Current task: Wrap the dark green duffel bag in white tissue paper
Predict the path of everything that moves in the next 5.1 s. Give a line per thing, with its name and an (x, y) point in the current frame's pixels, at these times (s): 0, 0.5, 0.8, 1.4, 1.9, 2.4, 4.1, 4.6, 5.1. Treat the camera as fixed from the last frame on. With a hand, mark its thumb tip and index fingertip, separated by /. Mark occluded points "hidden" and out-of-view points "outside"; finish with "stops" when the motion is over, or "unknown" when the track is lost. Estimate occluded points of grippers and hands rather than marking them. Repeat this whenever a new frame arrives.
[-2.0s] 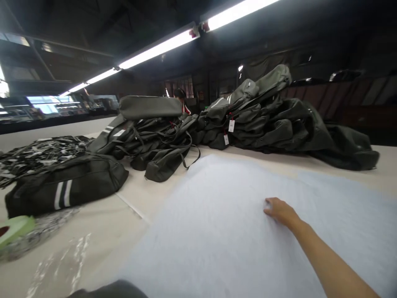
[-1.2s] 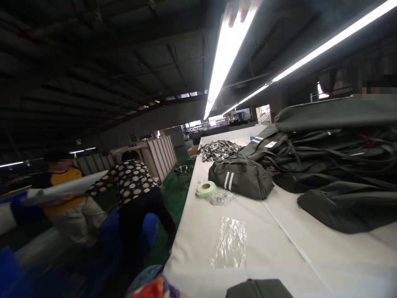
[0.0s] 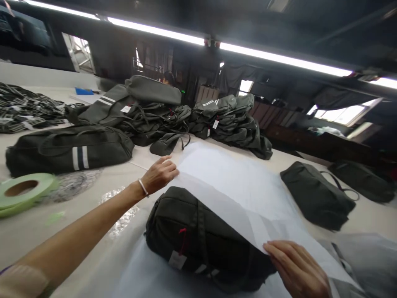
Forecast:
dark green duffel bag: (208, 242) (208, 242) (208, 242) (225, 248) (223, 236) (223, 228) (227, 245) (231, 249) (224, 258)
white tissue paper sheet: (239, 203) (220, 219) (213, 202) (255, 204) (260, 194) (247, 182) (244, 190) stops
left hand: (176, 171)/(176, 175) (158, 210)/(168, 205) (207, 257)/(213, 249) (242, 219)/(228, 210) (240, 215)/(228, 203) (242, 214)/(233, 209) (161, 199)/(165, 200) (162, 206)/(162, 205) (150, 214)/(156, 210)
right hand: (274, 258)/(266, 248) (267, 265)/(261, 258) (284, 215)/(282, 209) (273, 189)/(274, 190) (273, 179)/(273, 179) (267, 170)/(267, 169) unknown

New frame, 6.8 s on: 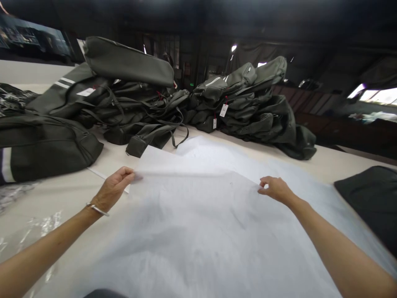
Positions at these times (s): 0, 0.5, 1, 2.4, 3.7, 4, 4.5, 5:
left hand: (138, 174)/(137, 176) outside/(6, 245) unknown

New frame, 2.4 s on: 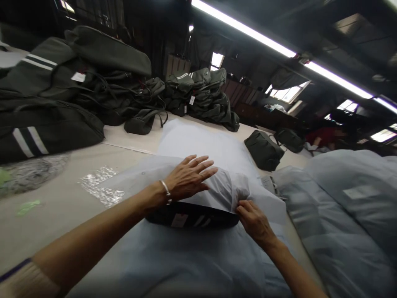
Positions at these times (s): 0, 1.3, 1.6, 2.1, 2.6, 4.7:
white tissue paper sheet: (208, 186) (211, 198) (213, 293) (201, 295) outside (262, 181)
left hand: (206, 193)/(209, 180) outside outside outside outside (241, 179)/(244, 179)
right hand: (241, 213)/(238, 216) (223, 209)/(224, 187) (237, 233)/(236, 197) outside outside unknown

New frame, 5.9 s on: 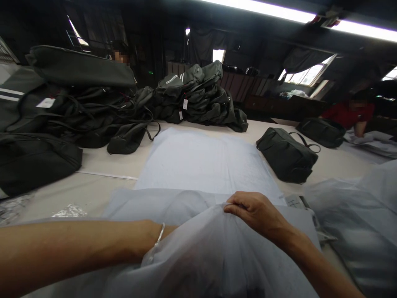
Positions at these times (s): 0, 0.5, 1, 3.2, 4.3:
white tissue paper sheet: (205, 252) (184, 230) (169, 237) (195, 248) (169, 262)
right hand: (225, 209)/(228, 211) (218, 207)/(222, 211) stops

